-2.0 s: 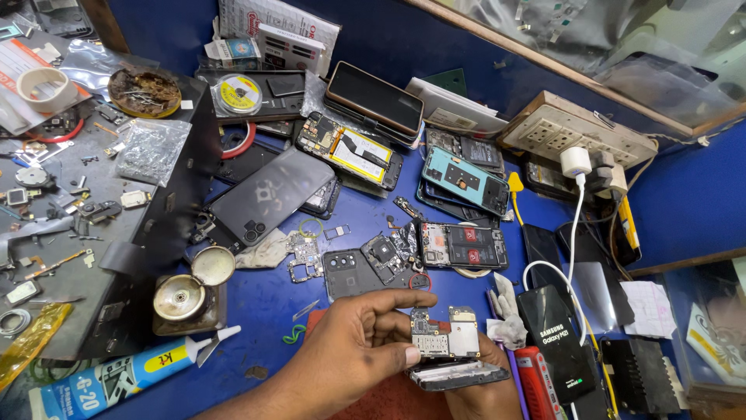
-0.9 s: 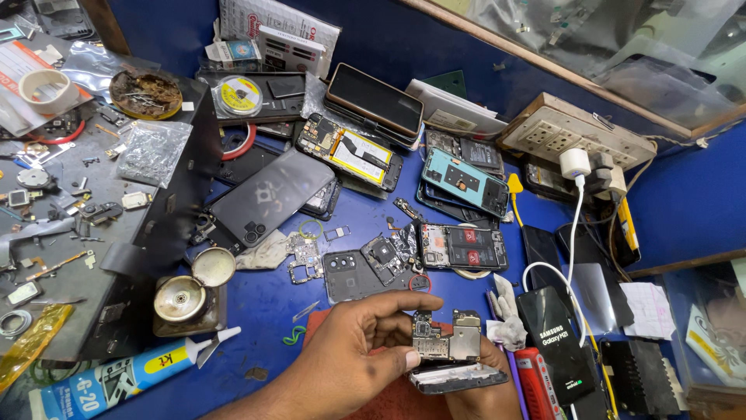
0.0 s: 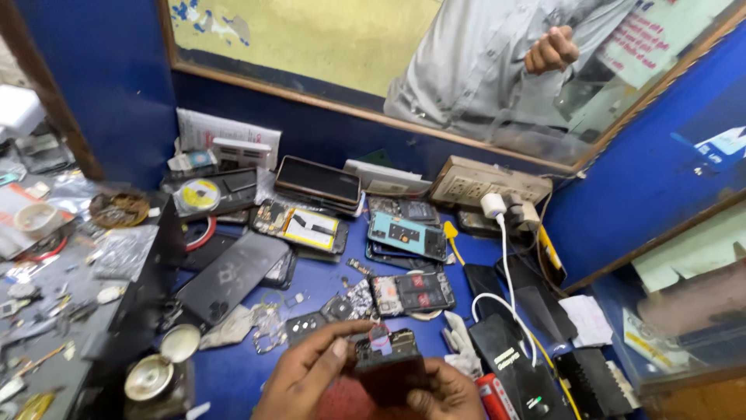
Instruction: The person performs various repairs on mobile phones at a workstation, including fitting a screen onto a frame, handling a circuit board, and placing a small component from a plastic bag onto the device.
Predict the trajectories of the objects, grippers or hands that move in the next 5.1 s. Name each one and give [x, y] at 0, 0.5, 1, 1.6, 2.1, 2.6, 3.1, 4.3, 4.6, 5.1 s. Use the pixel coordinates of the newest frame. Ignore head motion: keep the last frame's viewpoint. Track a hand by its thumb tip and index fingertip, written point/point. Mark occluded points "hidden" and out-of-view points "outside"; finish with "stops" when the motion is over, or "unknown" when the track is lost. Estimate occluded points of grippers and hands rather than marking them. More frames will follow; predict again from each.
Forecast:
opened phone frame with battery: [390, 371] [379, 412] outside stops
phone circuit board: [387, 343] outside outside stops
black Samsung Galaxy phone: [515, 371] [515, 371] [515, 371] [515, 371] [511, 356] [516, 335] [432, 291] [436, 300] stops
black smartphone with boat wallpaper: hidden hidden hidden hidden hidden hidden hidden [560, 315] [555, 312] [567, 282]
glass screen protector: [541, 317] [541, 317] [541, 317] [541, 317] [541, 317] [541, 317] [541, 317] [535, 316] [533, 304] [538, 320]
left hand: [344, 344]/[367, 326] [322, 323]/[355, 323] [323, 319]/[355, 316] [333, 321]/[353, 313] [338, 321]/[359, 310] [341, 326]/[357, 313] [345, 325]/[358, 310] [352, 332]/[363, 312] [353, 332]/[364, 312] [364, 343]/[373, 325]
right hand: [412, 395]/[405, 369] outside/[401, 406] outside outside [520, 389]/[539, 345] [523, 382]/[545, 327] [432, 329]/[461, 276] [533, 303]/[544, 279] [531, 303]/[543, 278] [562, 274]/[580, 286]

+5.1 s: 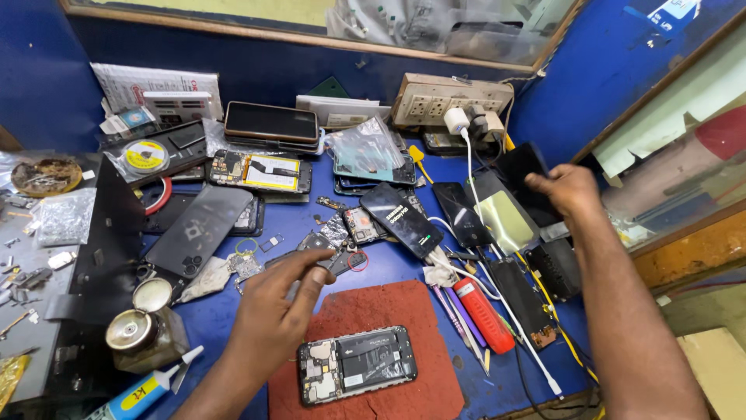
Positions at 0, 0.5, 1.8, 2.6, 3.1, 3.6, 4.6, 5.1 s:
opened phone frame with battery: [357, 364] [357, 364] [282, 364] [282, 364] [268, 373] stops
black smartphone with boat wallpaper: [530, 184] [596, 207] [468, 340] [441, 346] [422, 358] [408, 362] [424, 380] [424, 380]
clear plastic zip bag: [364, 147] [364, 147] [364, 147] [364, 147] [364, 147] [369, 155] [396, 300] [390, 315]
left hand: [320, 270]/[328, 252] [338, 313]/[341, 287] [294, 405]/[289, 339] [259, 387]/[270, 359] [343, 242]/[347, 227] [373, 179]/[369, 168] [373, 272]/[377, 270] [363, 298]/[364, 293]
right hand: [525, 178]/[542, 185] [610, 212]/[620, 186] [509, 322]/[449, 299] [484, 317]/[422, 310] [436, 349]/[426, 299] [428, 360]/[426, 320] [447, 312]/[441, 301] [442, 330]/[433, 311]

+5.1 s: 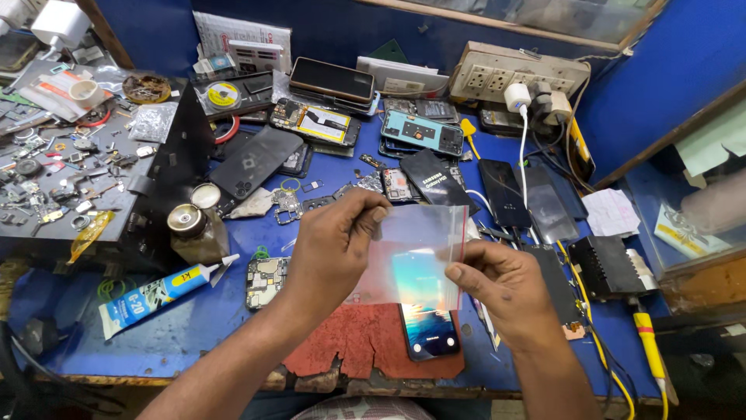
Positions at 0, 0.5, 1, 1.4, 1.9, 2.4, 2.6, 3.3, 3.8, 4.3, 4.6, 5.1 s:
clear plastic zip bag: [410, 255] [409, 272] [410, 206] [359, 250] [365, 261] [375, 260] [376, 259] [375, 241] [367, 229] [354, 246] [388, 233] [376, 241]
left hand: [384, 212]/[385, 208] [387, 229]/[386, 219] [419, 254]/[396, 236] [363, 288]/[357, 287] [374, 290]/[364, 291] [387, 307]/[366, 292] [391, 314]/[372, 290] [354, 274]/[346, 276] [351, 271]/[342, 276] [393, 296]/[392, 281] [312, 278]/[288, 261] [329, 238]/[326, 252]
right hand: [455, 273]/[450, 257] [448, 248]/[460, 275] [431, 241]/[449, 243] [376, 301]/[381, 290] [386, 306]/[391, 301] [400, 299]/[391, 286] [396, 296]/[391, 287] [404, 270]/[421, 262] [413, 255]/[433, 258] [389, 261]/[383, 255] [415, 249]/[412, 231] [399, 264]/[392, 241]

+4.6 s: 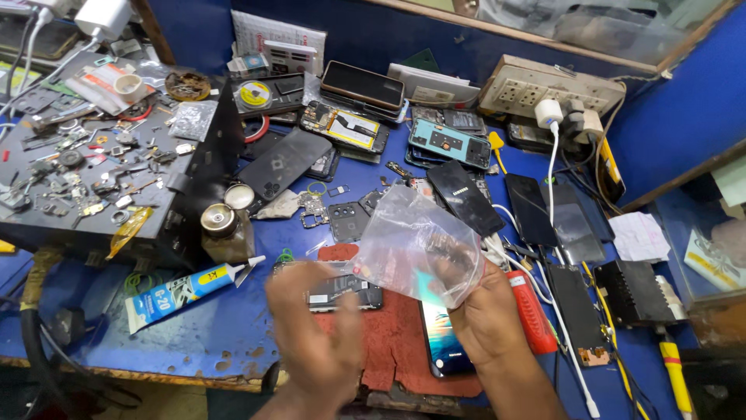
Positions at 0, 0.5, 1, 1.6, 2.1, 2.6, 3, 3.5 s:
clear plastic zip bag: [417, 247] [407, 256] [409, 253] [406, 250] [395, 237] [385, 240] [391, 237] [352, 189]
left hand: [347, 292]/[326, 274] [362, 251]/[357, 264] [378, 237]/[371, 249] [361, 223]/[357, 233] [339, 213]/[338, 223] [335, 208]/[334, 219] [334, 210]/[334, 218] [318, 213]/[308, 190]
right hand: [444, 264]/[440, 245] [425, 278]/[418, 254] [428, 284]/[417, 255] [436, 274]/[430, 261] [464, 261]/[453, 257] [460, 260]/[453, 256] [441, 259]/[437, 261] [479, 278]/[474, 269]

